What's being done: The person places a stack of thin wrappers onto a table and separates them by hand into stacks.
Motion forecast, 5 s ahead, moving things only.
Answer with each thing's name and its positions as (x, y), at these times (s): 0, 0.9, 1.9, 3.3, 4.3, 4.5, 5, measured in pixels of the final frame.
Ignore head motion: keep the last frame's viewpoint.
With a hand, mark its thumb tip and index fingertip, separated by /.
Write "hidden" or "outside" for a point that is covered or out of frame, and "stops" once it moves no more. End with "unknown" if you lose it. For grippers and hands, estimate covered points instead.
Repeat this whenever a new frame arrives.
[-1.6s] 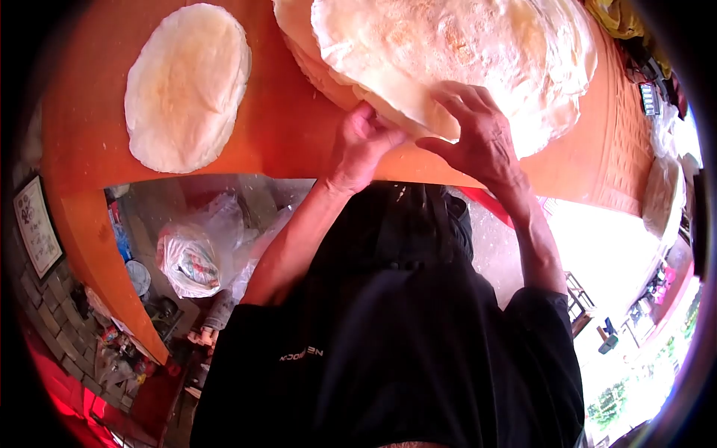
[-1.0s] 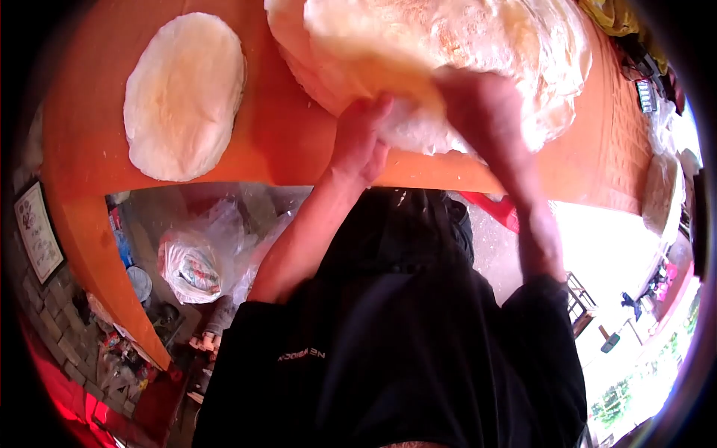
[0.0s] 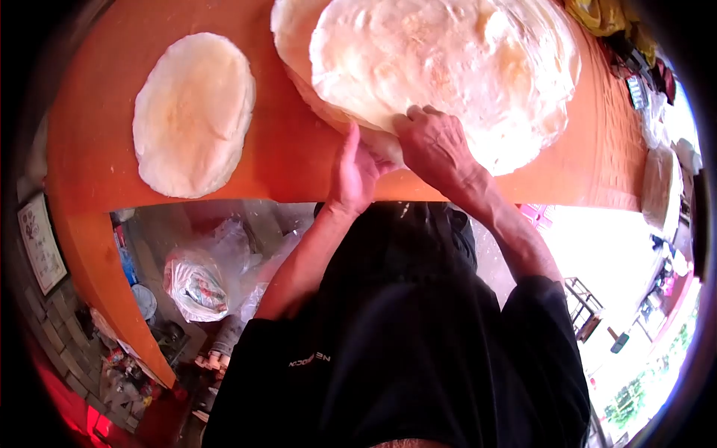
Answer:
thin round pale wrappers: (409, 62) (389, 36) (356, 11) (356, 32) (360, 26) (354, 33) (350, 35)
left hand: (351, 127)/(385, 122) (349, 107)/(346, 97) (321, 87)/(322, 93) (308, 92)/(300, 89) (311, 79)/(339, 75) (329, 95)/(344, 92) (304, 82)/(293, 75)
right hand: (403, 137)/(406, 132) (531, 9)/(529, 3) (401, 63)/(397, 65) outside (406, 64)/(399, 59) outside outside

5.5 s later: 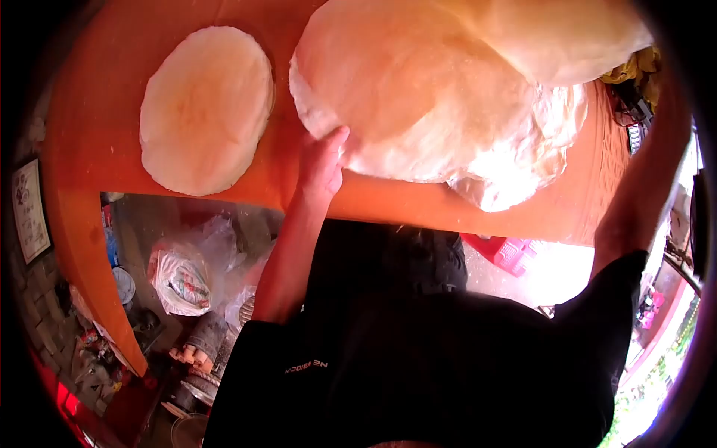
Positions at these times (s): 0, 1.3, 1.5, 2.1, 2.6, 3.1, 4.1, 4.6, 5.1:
thin round pale wrappers: (403, 84) (379, 97) (370, 57) (390, 94) (391, 91) (182, 113) (206, 108) stops
thin round pale wrappers: hidden hidden hidden hidden hidden (416, 50) (468, 71) (502, 89) (532, 100)
left hand: (345, 127)/(339, 108) (306, 142)/(343, 129) (280, 118)/(318, 94) (302, 112)/(301, 100) (294, 112)/(290, 100) (132, 162)/(131, 151) (145, 191)/(139, 191) (386, 150)/(382, 136) (455, 145)/(446, 151)

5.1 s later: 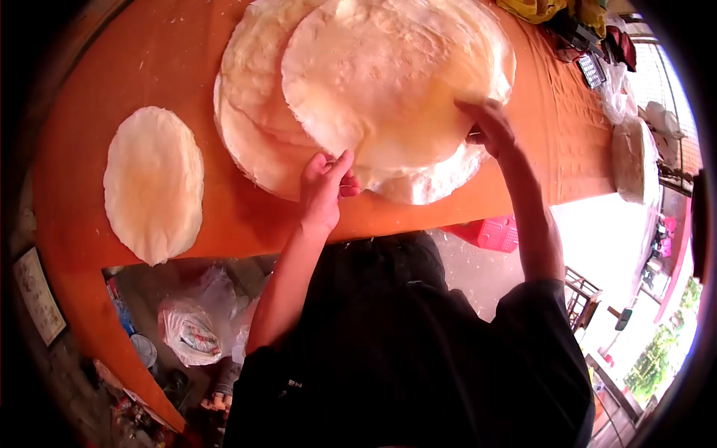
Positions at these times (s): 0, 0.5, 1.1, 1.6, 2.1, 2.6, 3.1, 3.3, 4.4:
thin round pale wrappers: (390, 78) (387, 78) (356, 86) (355, 88) (361, 83) (357, 86) (367, 99) (366, 95) (351, 129)
left hand: (347, 154)/(344, 162) (340, 136)/(343, 131) (324, 148)/(323, 147) (352, 131)/(357, 139) (307, 132)/(335, 122) (344, 132)/(343, 116) (350, 146)/(356, 138) (334, 148)/(337, 142) (299, 171)/(319, 157)
right hand: (461, 98)/(459, 107) (466, 96)/(482, 83) (426, 103)/(421, 100) (476, 12)/(473, 18) (399, 130)/(396, 127) (361, 147)/(360, 117) (510, 29)/(509, 29) (586, 5)/outside (296, 137)/(304, 126)

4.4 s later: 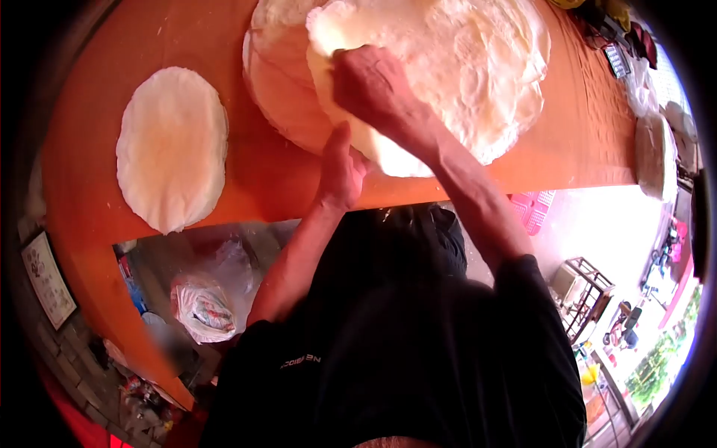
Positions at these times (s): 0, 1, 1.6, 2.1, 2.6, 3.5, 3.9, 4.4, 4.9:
thin round pale wrappers: (414, 73) (365, 36) (343, 16) (342, 14) (342, 28) (346, 22) (346, 54) (340, 54) (331, 67)
left hand: (342, 123)/(363, 112) (315, 98)/(321, 95) (337, 79)/(330, 66) (330, 57)/(325, 55) (318, 51)/(331, 48) (290, 52)/(330, 47) (300, 95)/(318, 90) (291, 144)/(292, 137) (314, 139)/(322, 145)
right hand: (343, 85)/(352, 75) (424, 17)/(418, 14) (396, 23)/(391, 27) (362, 46)/(349, 42) outside (362, 81)/(355, 59) outside (396, 88)/(390, 88) (358, 120)/(355, 115)

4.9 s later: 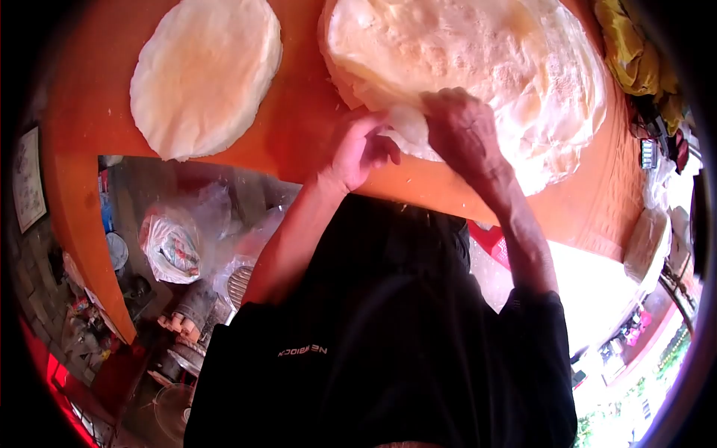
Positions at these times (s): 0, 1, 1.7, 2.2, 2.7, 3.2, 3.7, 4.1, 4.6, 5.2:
thin round pale wrappers: (431, 56) (440, 50) (426, 50) (421, 53) (456, 36) (427, 64) (433, 64) (412, 59) (407, 55) (208, 50)
left hand: (382, 117)/(388, 126) (432, 91)/(438, 84) (374, 115)/(387, 113) (370, 105)/(393, 98) (385, 105)/(401, 98) (369, 101)/(379, 88) (267, 72)/(300, 46) (320, 77)/(315, 74) (320, 73)/(317, 67) (115, 105)/(121, 100)

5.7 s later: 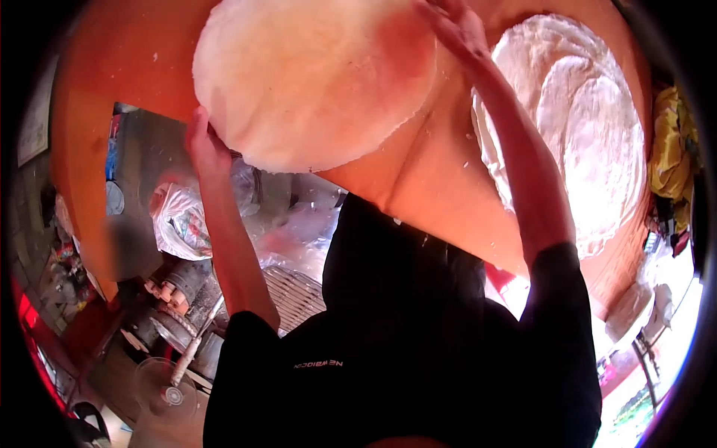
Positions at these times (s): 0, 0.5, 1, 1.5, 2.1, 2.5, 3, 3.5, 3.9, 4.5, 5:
thin round pale wrappers: (314, 73) (324, 57) stops
thin round pale wrappers: (602, 151) (602, 151) (602, 151) (602, 163) (607, 170) (600, 166) (608, 163) (609, 157) (589, 145) (591, 152) (605, 144)
left hand: (206, 109)/(208, 98) (225, 103)/(224, 96) (261, 128)/(245, 109) (554, 200)/(553, 188) (576, 200)/(568, 189) (583, 201)/(581, 196) (597, 196)/(599, 195) (553, 194)/(550, 190) (560, 189)/(559, 197) stops
right hand: (419, 18)/(434, 2) (425, 36)/(448, 5) (576, 209)/(594, 193) (582, 220)/(598, 201) (641, 232)/(643, 226) (581, 229)/(602, 210) (596, 217)/(608, 206) (631, 221)/(627, 218) (606, 208)/(603, 205) (643, 186)/(643, 187) (614, 194)/(612, 193)

